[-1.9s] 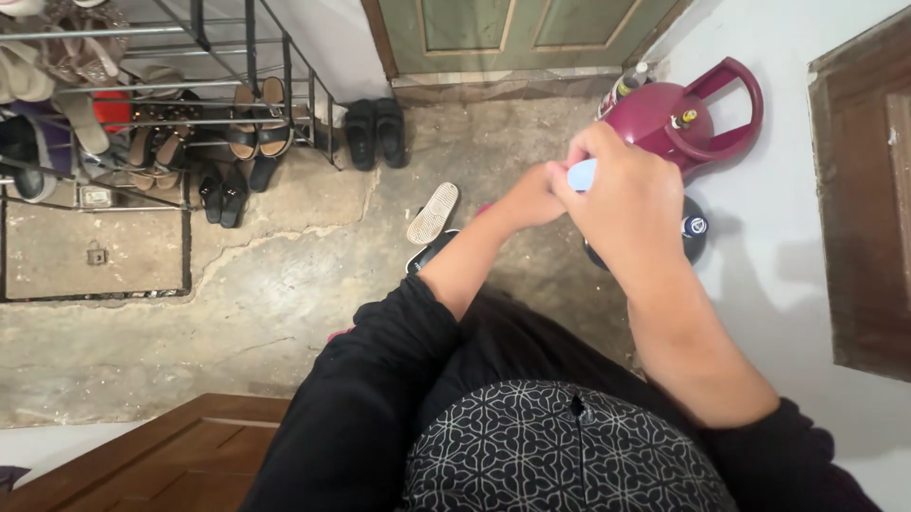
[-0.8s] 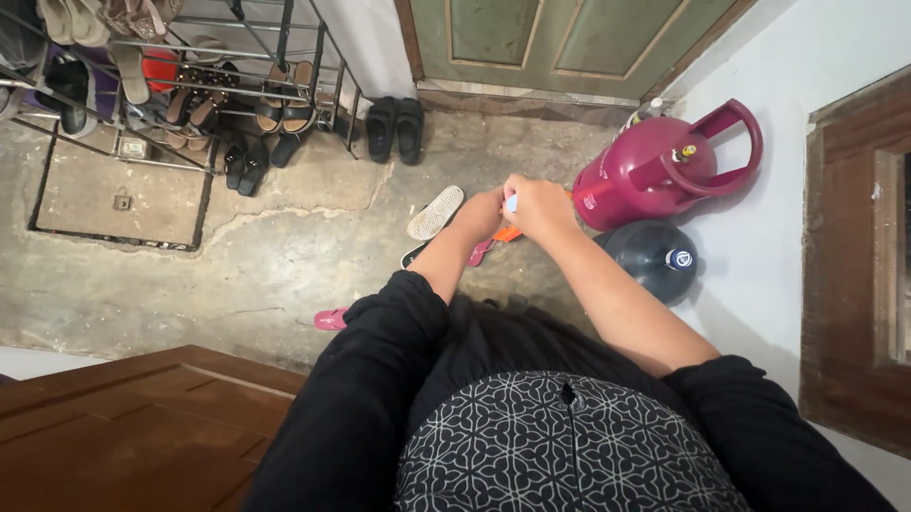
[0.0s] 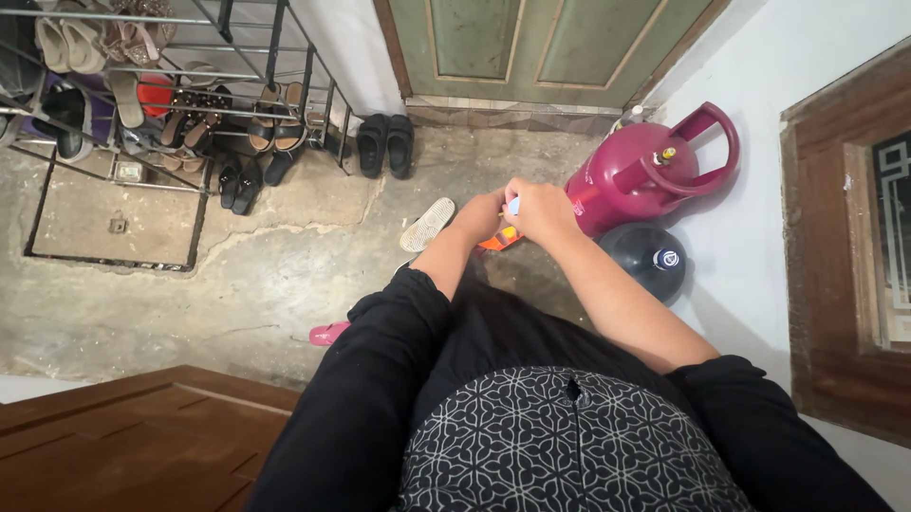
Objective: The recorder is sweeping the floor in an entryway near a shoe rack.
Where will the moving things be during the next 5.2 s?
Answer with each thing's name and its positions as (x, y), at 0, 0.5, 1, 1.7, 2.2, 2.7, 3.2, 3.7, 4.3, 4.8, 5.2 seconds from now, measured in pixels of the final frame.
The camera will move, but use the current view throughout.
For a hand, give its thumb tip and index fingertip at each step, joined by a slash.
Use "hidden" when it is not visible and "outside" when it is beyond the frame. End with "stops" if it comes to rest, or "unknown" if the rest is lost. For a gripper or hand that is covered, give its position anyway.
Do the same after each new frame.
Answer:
orange broom with pale blue handle: (511, 213) (515, 211) (519, 212) (507, 207) (501, 201) (376, 142) (206, 140) (194, 156) (181, 151) (212, 102) (302, 41)
left hand: (513, 217)/(521, 203) (514, 216)/(520, 203) (518, 220)/(523, 204) (510, 214)/(512, 197) (512, 214)/(507, 196) (405, 162)/(406, 151) (249, 165)/(241, 151) (245, 171)/(240, 163) (229, 162)/(229, 159) (259, 122)/(259, 121) (338, 67)/(340, 72)
right hand: (505, 210)/(514, 201) (510, 211)/(515, 201) (512, 212)/(520, 201) (497, 205)/(507, 196) (489, 200)/(500, 190) (321, 136)/(324, 119) (144, 135)/(151, 114) (128, 142)/(133, 126) (121, 140)/(126, 125) (144, 72)/(158, 59) outside

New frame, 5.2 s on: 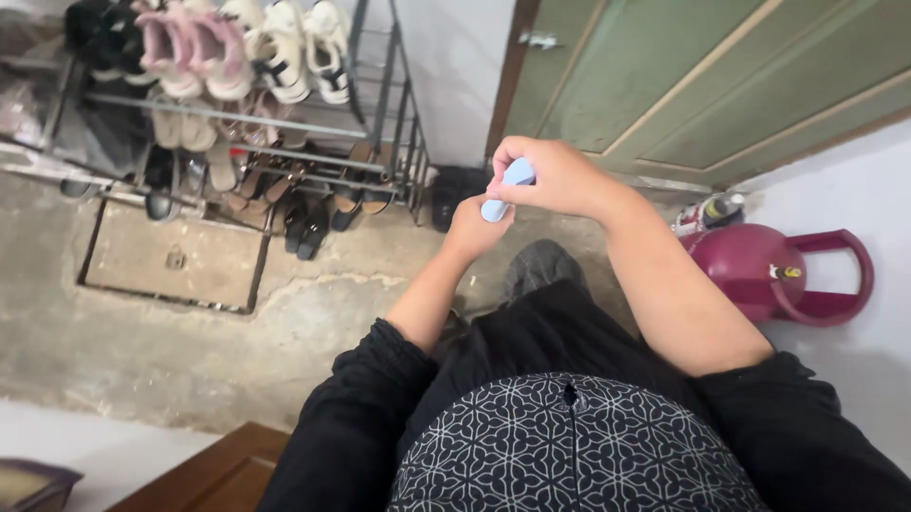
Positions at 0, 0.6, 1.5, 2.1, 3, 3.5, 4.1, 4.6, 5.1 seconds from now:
orange broom with pale blue handle: (498, 203) (601, 153) (539, 146) (464, 155) (484, 165) (484, 169) (493, 173) (560, 244) (581, 346)
left hand: (512, 210)/(506, 209) (601, 168)/(589, 167) (549, 159)/(540, 163) (483, 165)/(482, 174) (500, 179)/(496, 181) (500, 181)/(498, 183) (508, 183)/(505, 182) (577, 237)/(568, 228) (592, 327)/(584, 308)
right hand: (494, 195)/(503, 180) (631, 135)/(632, 122) (551, 122)/(557, 108) (454, 134)/(464, 120) (480, 147)/(488, 135) (479, 149)/(491, 137) (489, 151)/(502, 142) (591, 243)/(597, 223) (614, 372)/(617, 347)

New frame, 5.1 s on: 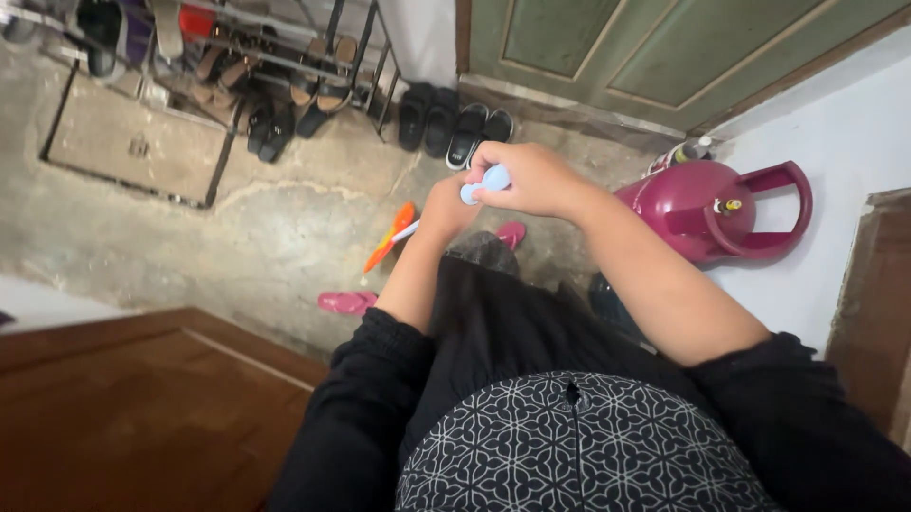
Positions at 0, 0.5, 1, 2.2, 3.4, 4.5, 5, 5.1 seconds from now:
orange broom with pale blue handle: (464, 196) (465, 240) (494, 290) (473, 267) (446, 238) (413, 201) (365, 230) (360, 229)
left hand: (490, 193)/(488, 178) (477, 240)/(473, 230) (510, 291)/(507, 272) (486, 266)/(484, 256) (470, 240)/(470, 222) (435, 207)/(429, 190) (399, 224)/(394, 211) (394, 225)/(390, 210)
right hand: (471, 199)/(482, 180) (476, 249)/(477, 232) (509, 316)/(514, 296) (479, 289)/(475, 274) (438, 256)/(443, 240) (399, 216)/(400, 202) (351, 239)/(349, 225) (341, 239)/(343, 225)

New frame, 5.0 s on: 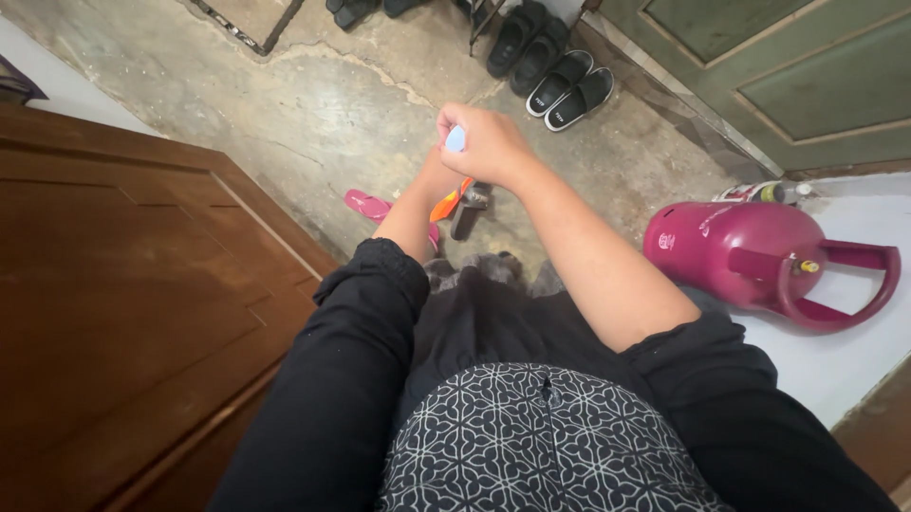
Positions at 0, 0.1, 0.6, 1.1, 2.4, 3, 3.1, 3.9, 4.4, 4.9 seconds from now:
orange broom with pale blue handle: (454, 148) (448, 145) (386, 143) (348, 132) (350, 117) (408, 98) (421, 82) (551, 118) (828, 178) (832, 205)
left hand: (484, 155)/(483, 138) (479, 154)/(480, 136) (426, 157)/(432, 136) (394, 143)/(400, 122) (394, 130)/(400, 107) (441, 125)/(446, 98) (456, 107)/(460, 86) (580, 140)/(594, 104) (805, 213)/(793, 191) (809, 238)/(810, 225)
right hand: (446, 153)/(449, 137) (434, 150)/(441, 134) (358, 148)/(360, 133) (312, 137)/(316, 122) (315, 124)/(318, 107) (367, 104)/(373, 85) (375, 85)/(385, 62) (548, 114)/(571, 100) (877, 171)/(895, 156) (871, 214)/(871, 199)

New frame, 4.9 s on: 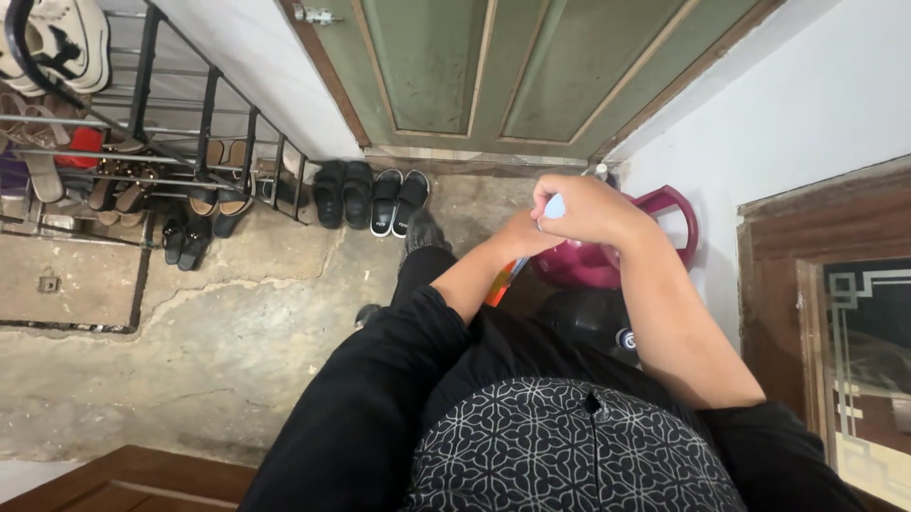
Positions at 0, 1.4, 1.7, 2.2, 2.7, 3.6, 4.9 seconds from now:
orange broom with pale blue handle: (545, 218) (374, 128) (353, 125) (366, 175) (391, 353) (226, 471) (294, 448)
left hand: (566, 239)/(567, 225) (415, 145)/(413, 142) (390, 145)/(393, 140) (399, 187)/(405, 193) (428, 338)/(423, 315) (284, 441)/(281, 424) (345, 414)/(337, 392)
right hand: (545, 225)/(541, 214) (330, 110)/(351, 90) (306, 122)/(321, 99) (328, 190)/(342, 164) (367, 398)/(376, 367) outside/(178, 507) outside/(275, 479)

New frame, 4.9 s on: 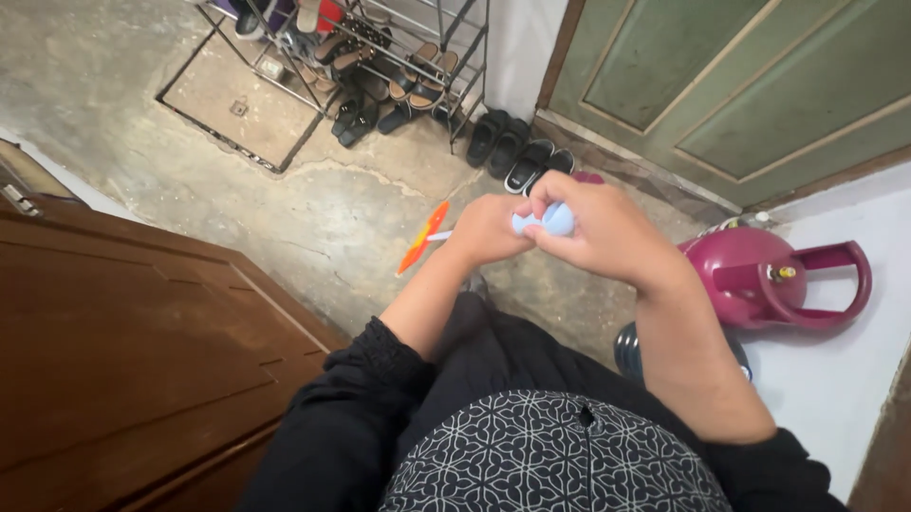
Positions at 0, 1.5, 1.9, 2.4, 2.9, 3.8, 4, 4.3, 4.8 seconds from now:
orange broom with pale blue handle: (518, 223) (277, 166) (248, 150) (206, 129) (113, 24) outside (11, 6) (21, 52) outside
left hand: (543, 235)/(537, 220) (316, 167)/(314, 159) (291, 165)/(293, 164) (261, 144)/(258, 152) (170, 43)/(171, 55) outside (67, 19)/(82, 30) (66, 56)/(73, 67) outside
right hand: (527, 231)/(538, 211) (243, 146)/(251, 130) (177, 140)/(181, 135) (116, 95)/(143, 113) outside outside outside outside outside

